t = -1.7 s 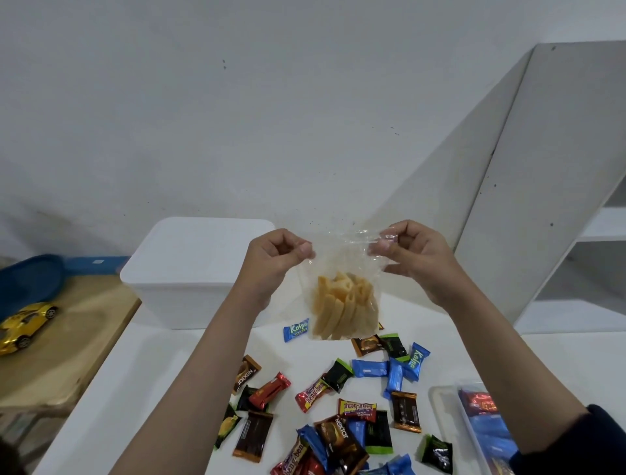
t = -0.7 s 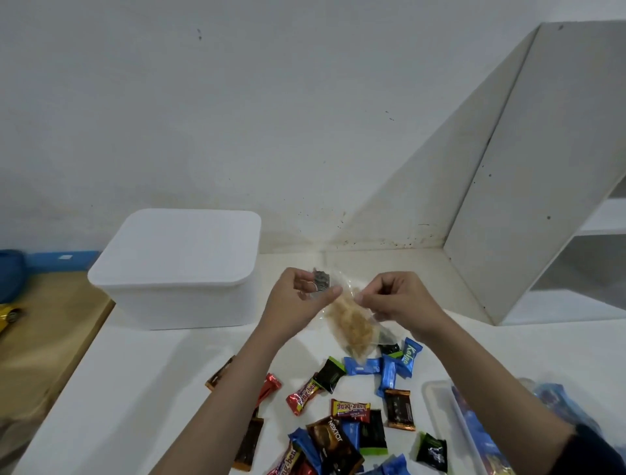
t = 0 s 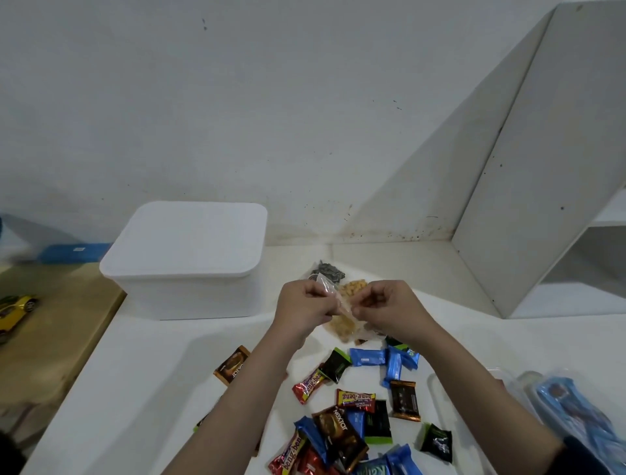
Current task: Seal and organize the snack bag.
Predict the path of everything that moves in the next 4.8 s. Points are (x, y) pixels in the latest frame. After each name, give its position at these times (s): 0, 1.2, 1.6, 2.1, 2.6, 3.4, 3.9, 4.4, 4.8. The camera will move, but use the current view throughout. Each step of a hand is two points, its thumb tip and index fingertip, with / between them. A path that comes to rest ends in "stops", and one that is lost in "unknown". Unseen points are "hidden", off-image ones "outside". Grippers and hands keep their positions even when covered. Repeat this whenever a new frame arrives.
clear bag of yellow stick snacks: (341, 321) (349, 304) (392, 306) (432, 295) (437, 304) stops
clear bag of small golden-brown snacks: (353, 288) (353, 288) (353, 288) (353, 288) (351, 291) (365, 293) (346, 294) (330, 292) (346, 289)
left hand: (335, 307)/(332, 299) (340, 297)/(327, 271) (382, 277)/(362, 278) (417, 295)/(398, 284) (344, 301)/(321, 296) (339, 273)/(337, 256) (335, 246)/(334, 249) (310, 237)/(314, 237) (319, 227)/(328, 227)
right hand: (354, 314)/(352, 307) (367, 282)/(364, 262) (403, 296)/(423, 283) (435, 288)/(437, 285) (359, 295)/(351, 273) (364, 281)/(366, 280) (378, 250)/(375, 253) (368, 234)/(364, 240) (378, 225)/(374, 233)

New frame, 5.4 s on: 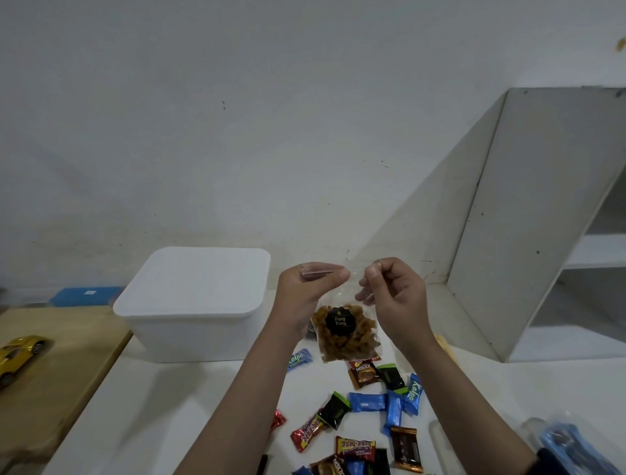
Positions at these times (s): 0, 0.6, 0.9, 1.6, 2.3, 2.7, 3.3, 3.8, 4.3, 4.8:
clear bag of small golden-brown snacks: (344, 329) (338, 326) (335, 326) (340, 325) (324, 323) (329, 326) (331, 325) (324, 329) (344, 364) (345, 385)
left hand: (347, 274)/(344, 270) (345, 270)/(346, 270) (340, 270)/(341, 270) (341, 271)/(338, 270) (321, 271)/(326, 273) (328, 276)/(326, 278) (327, 277)/(331, 279) (317, 274)/(315, 282) (330, 307)/(323, 328) (337, 352)/(325, 338)
right hand: (369, 269)/(365, 275) (359, 270)/(356, 275) (354, 269)/(347, 274) (355, 269)/(349, 272) (348, 273)/(351, 258) (338, 284)/(338, 286) (342, 279)/(343, 282) (331, 282)/(332, 287) (336, 338)/(341, 343) (341, 359)/(345, 364)

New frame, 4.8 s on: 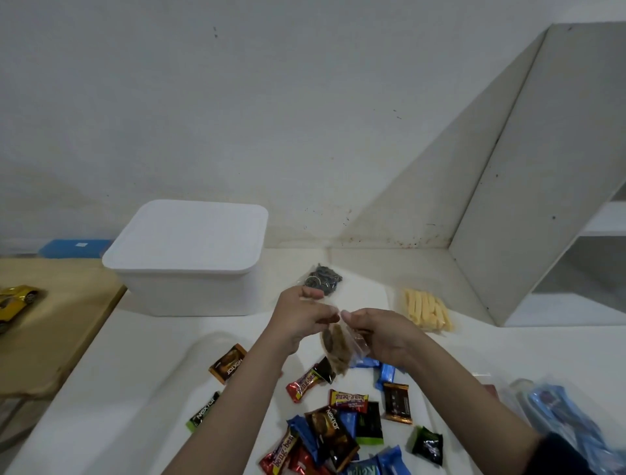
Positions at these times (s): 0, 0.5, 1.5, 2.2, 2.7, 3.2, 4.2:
clear bag of small golden-brown snacks: (342, 344) (334, 340) (370, 320) (371, 307) (376, 300) stops
left hand: (336, 312)/(324, 298) (325, 303)/(327, 310) (357, 278)/(355, 280) (367, 291)/(360, 290) (312, 296)/(291, 295) (285, 299)/(272, 295) (300, 236)/(308, 233)
right hand: (340, 319)/(344, 324) (354, 323)/(346, 315) (385, 302)/(387, 300) (384, 295)/(383, 289) (347, 291)/(332, 269) (322, 294)/(310, 290) (367, 233)/(358, 235)

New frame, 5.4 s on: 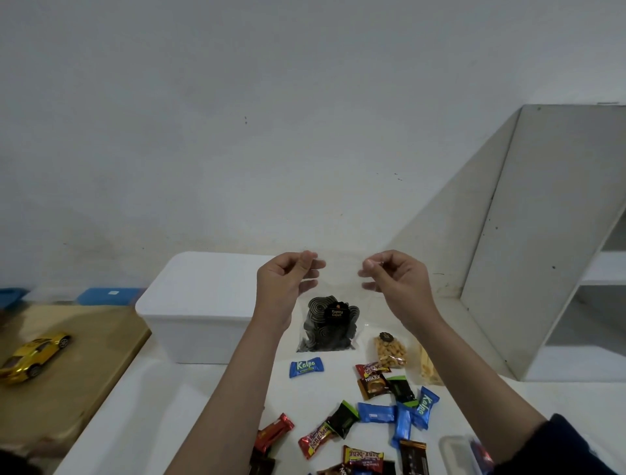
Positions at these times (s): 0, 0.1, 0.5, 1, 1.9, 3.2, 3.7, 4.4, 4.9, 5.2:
clear bag of dark spiral snacks: (330, 321) (333, 321) (330, 320) (329, 317) (332, 320) (333, 328) (334, 324) (336, 319) (333, 331) (308, 336)
left hand: (311, 253)/(317, 258) (311, 259)/(317, 262) (308, 259)/(310, 264) (304, 255)/(307, 262) (322, 262)/(323, 263) (337, 265)/(337, 265) (333, 262)/(329, 261) (317, 261)/(329, 261) (307, 257)/(328, 265) (321, 275)/(335, 280)
right hand: (366, 262)/(365, 266) (366, 261)/(367, 264) (364, 261)/(366, 264) (362, 259)/(361, 261) (358, 263)/(360, 262) (346, 266)/(342, 269) (343, 260)/(338, 264) (360, 260)/(358, 258) (363, 268)/(357, 270) (355, 295)/(355, 298)

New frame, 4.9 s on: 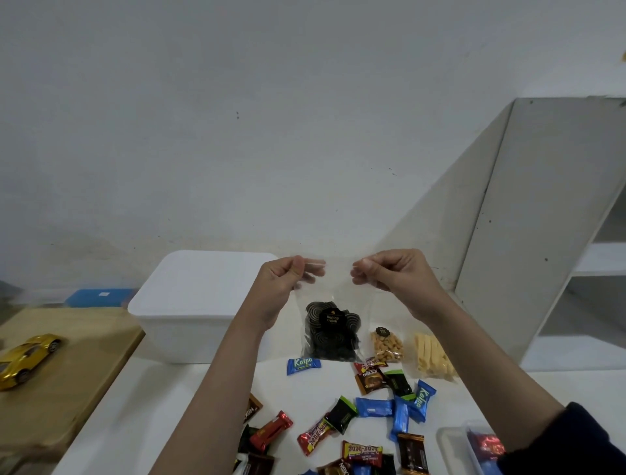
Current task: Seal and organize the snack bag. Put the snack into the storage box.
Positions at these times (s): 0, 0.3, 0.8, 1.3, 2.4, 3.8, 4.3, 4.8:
clear bag of dark spiral snacks: (332, 328) (306, 334) (356, 345) (331, 353) (343, 335) (345, 344) (348, 342) (351, 341)
white storage box lid: (202, 283) (202, 283) (202, 283) (202, 283) (202, 283) (202, 283) (202, 283) (217, 286)
left hand: (304, 254)/(325, 262) (318, 272)/(333, 276) (343, 290)/(336, 307) (343, 308)/(338, 304) (332, 329)/(327, 303) (344, 344)/(343, 333) (289, 307)/(289, 296) (151, 303)/(132, 300)
right hand: (361, 265)/(354, 266) (353, 292)/(352, 294) (346, 317)/(356, 317) (345, 312)/(351, 312) (359, 293)/(353, 294) (361, 357)/(358, 333) (328, 314)/(331, 299) (260, 293)/(273, 292)

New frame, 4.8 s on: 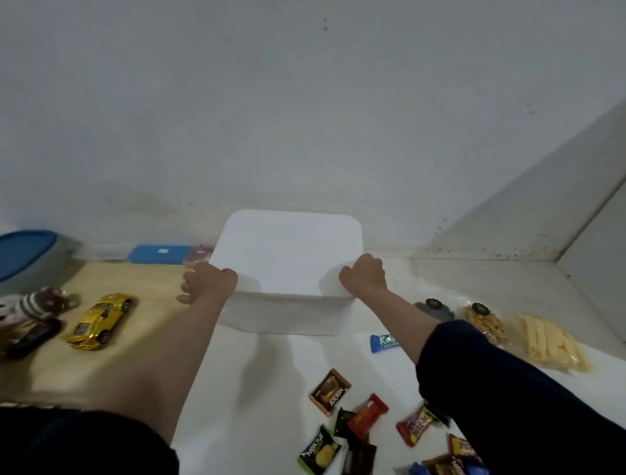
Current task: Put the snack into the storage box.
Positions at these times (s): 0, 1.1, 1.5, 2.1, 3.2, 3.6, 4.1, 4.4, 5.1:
clear bag of yellow stick snacks: (551, 342) (551, 342) (551, 342) (551, 342) (551, 342) (551, 342) (551, 342) (536, 323) (559, 304)
clear bag of dark spiral snacks: (434, 309) (434, 309) (434, 309) (434, 309) (434, 309) (434, 309) (434, 309) (435, 316) (454, 304)
white storage box lid: (289, 253) (267, 271) (233, 377) (222, 447) (237, 431) (217, 421) stops
left hand: (223, 274)/(202, 269) (153, 293)/(157, 293) (86, 460)/(86, 463) outside outside/(207, 457) (330, 444)/(322, 412) (445, 349)/(429, 333) (441, 311)/(411, 310) (461, 303)/(433, 287)
right hand: (348, 268)/(359, 266) (327, 299)/(342, 293) (311, 454)/(326, 424) outside/(305, 470) outside/(310, 446) (379, 456)/(398, 419) (548, 372)/(560, 362) (524, 333)/(547, 322) (557, 293)/(569, 300)

